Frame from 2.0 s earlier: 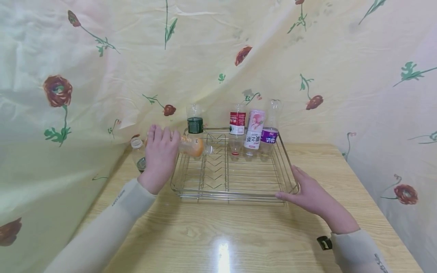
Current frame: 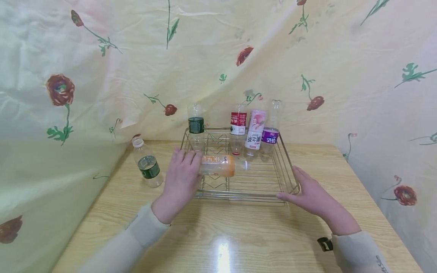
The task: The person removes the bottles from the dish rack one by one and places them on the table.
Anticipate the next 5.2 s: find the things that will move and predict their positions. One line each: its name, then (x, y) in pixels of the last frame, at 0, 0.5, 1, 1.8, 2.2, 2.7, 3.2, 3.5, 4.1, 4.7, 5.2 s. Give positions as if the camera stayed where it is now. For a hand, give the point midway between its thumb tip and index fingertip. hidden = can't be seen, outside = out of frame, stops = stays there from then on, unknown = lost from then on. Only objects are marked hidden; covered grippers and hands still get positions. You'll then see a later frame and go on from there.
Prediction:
clear bottle with orange label: (214, 165) (218, 168) (220, 168) (225, 167) (228, 166) (234, 166) (240, 166) (243, 167) (250, 170) stops
left hand: (208, 165) (211, 167) (214, 169) (218, 168) (222, 169) (227, 168) (233, 170) (234, 171) (241, 174) (243, 176) (244, 177)

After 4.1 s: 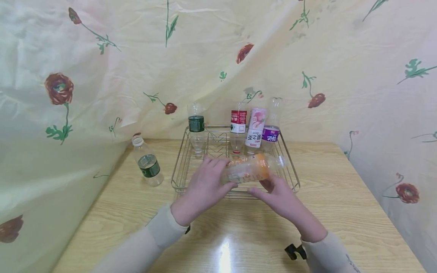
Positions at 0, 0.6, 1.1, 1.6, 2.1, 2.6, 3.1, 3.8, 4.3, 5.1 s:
clear bottle with orange label: (250, 169) (252, 169) (252, 169) (253, 169) (258, 167) (266, 165) (278, 161) (300, 155) (327, 150) (334, 150)
left hand: (241, 173) (243, 175) (244, 176) (236, 175) (218, 173) (205, 173) (195, 174) (192, 175) (190, 175) unknown
right hand: (258, 177) (257, 174) (258, 171) (261, 172) (271, 166) (279, 165) (290, 162) (311, 157) (335, 152) (342, 151)

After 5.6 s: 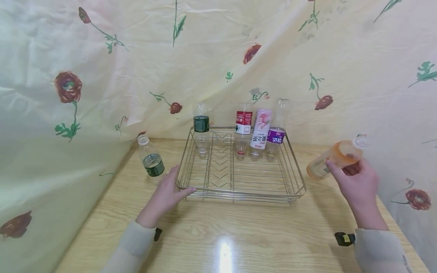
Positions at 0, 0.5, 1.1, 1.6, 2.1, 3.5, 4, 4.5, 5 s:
clear bottle with orange label: (335, 159) (330, 162) (324, 166) (324, 167) (326, 156) stops
right hand: (342, 158) (338, 160) (331, 165) (334, 165) (363, 152) (296, 128) (295, 124) (292, 127) (289, 129)

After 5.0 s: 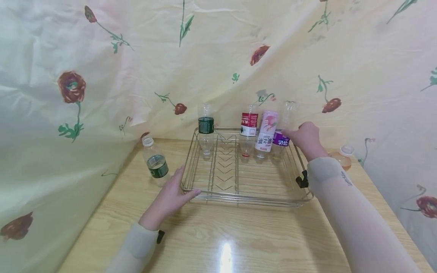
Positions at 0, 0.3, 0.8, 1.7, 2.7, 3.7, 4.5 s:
right hand: (296, 132) (293, 133) (293, 132) (291, 131) (292, 126) (294, 124) (287, 123)

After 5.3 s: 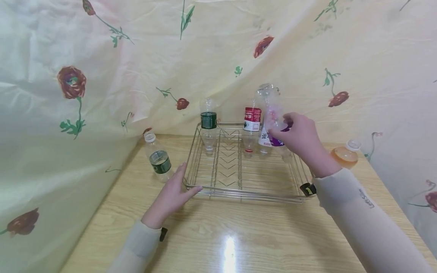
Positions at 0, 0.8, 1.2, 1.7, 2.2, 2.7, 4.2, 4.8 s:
clear bottle with purple label: (274, 124) (271, 136) (269, 138) (266, 151) (264, 163) (262, 172) (253, 201) (250, 202)
left hand: (200, 174) (201, 174) (201, 174) (201, 174) (202, 174) (213, 175) (240, 199) (237, 204)
right hand: (283, 124) (277, 142) (277, 148) (276, 156) (273, 166) (270, 174) (256, 205) (253, 208)

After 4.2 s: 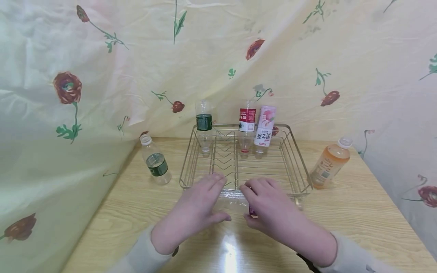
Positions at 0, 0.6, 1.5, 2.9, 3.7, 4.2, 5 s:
clear bottle with purple label: (247, 199) (245, 201) (236, 202) (214, 196) (201, 191) (188, 188) (169, 183)
left hand: (235, 198) (232, 203) (226, 203) (207, 201) (196, 199) (187, 198) (175, 192)
right hand: (251, 203) (248, 206) (249, 197) (288, 170) (304, 175) unknown

